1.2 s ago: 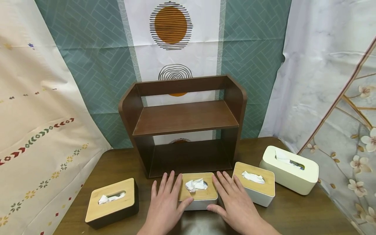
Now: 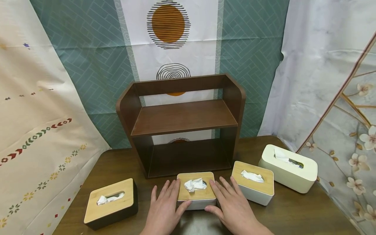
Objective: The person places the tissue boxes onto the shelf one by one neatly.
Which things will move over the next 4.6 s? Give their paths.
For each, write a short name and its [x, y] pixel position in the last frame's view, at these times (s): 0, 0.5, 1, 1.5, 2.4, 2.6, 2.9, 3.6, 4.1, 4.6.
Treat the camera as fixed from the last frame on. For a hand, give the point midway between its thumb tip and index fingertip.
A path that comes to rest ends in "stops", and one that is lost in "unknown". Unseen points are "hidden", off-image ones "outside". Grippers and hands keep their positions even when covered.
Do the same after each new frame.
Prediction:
white tissue box with wooden lid: [196, 190] [196, 189] [197, 188] [198, 180] [200, 162] [200, 160] [201, 157] [203, 155] stops
left hand: [184, 191] [184, 192] [185, 191] [186, 184] [191, 165] [191, 163] [192, 160] stops
right hand: [206, 194] [206, 193] [207, 191] [208, 182] [210, 162] [209, 160] [209, 157] [211, 155] stops

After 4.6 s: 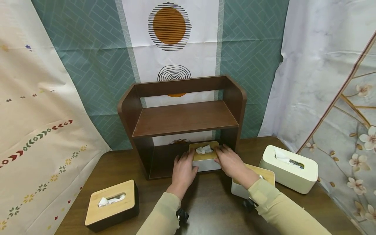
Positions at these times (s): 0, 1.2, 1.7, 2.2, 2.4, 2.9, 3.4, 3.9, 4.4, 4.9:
left hand: [195, 159] [194, 159] [199, 160] [214, 170] [223, 175] [236, 179] [243, 182] stops
right hand: [214, 154] [215, 154] [221, 163] [235, 174] [242, 178] [256, 187] [263, 190] stops

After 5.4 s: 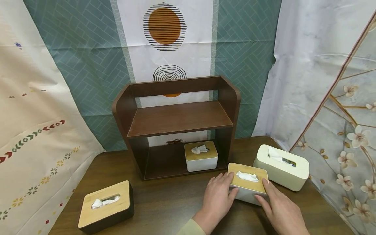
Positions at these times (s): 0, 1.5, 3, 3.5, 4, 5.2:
white tissue box with wooden lid: [247, 183] [214, 189] [175, 180] [167, 173] [166, 166] [169, 161]
left hand: [234, 182] [201, 189] [161, 187] [152, 182] [154, 171] [158, 165]
right hand: [258, 189] [226, 190] [185, 180] [177, 172] [176, 165] [176, 162]

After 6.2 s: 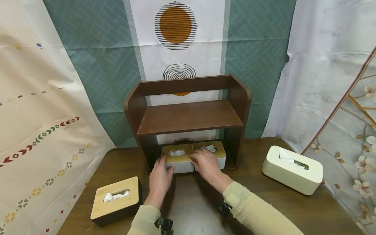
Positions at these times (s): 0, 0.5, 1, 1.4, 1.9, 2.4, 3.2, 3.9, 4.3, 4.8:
left hand: [168, 162] [168, 161] [167, 162] [166, 167] [156, 172] [138, 179] [109, 192] [101, 201] [102, 207] [103, 209]
right hand: [187, 159] [188, 159] [186, 159] [175, 165] [164, 175] [151, 185] [134, 200] [133, 206] stops

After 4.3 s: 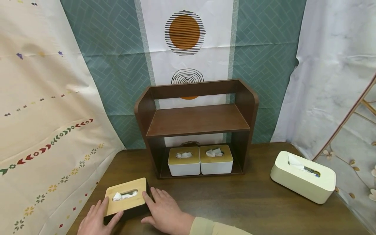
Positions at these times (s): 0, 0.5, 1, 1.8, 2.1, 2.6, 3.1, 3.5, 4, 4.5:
black tissue box with wooden lid: [126, 199] [126, 200] [126, 200] [127, 199] [128, 197] [132, 193] [139, 189] [146, 184] [162, 173] [179, 158]
left hand: [112, 205] [112, 208] [112, 208] [112, 205] [113, 203] [116, 202] [122, 199] [128, 195] [144, 182] [160, 168]
right hand: [140, 207] [139, 207] [138, 208] [139, 204] [141, 201] [147, 195] [155, 188] [164, 183] [178, 175] [197, 164]

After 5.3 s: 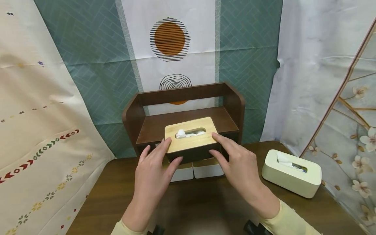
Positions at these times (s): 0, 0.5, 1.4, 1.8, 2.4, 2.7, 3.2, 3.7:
black tissue box with wooden lid: [192, 140] [202, 127] [206, 120] stops
left hand: [174, 149] [186, 134] [190, 122] [188, 126] [188, 126] [188, 126] [186, 129] [188, 141]
right hand: [210, 144] [219, 129] [221, 119] [222, 122] [223, 121] [223, 120] [226, 123] [231, 140]

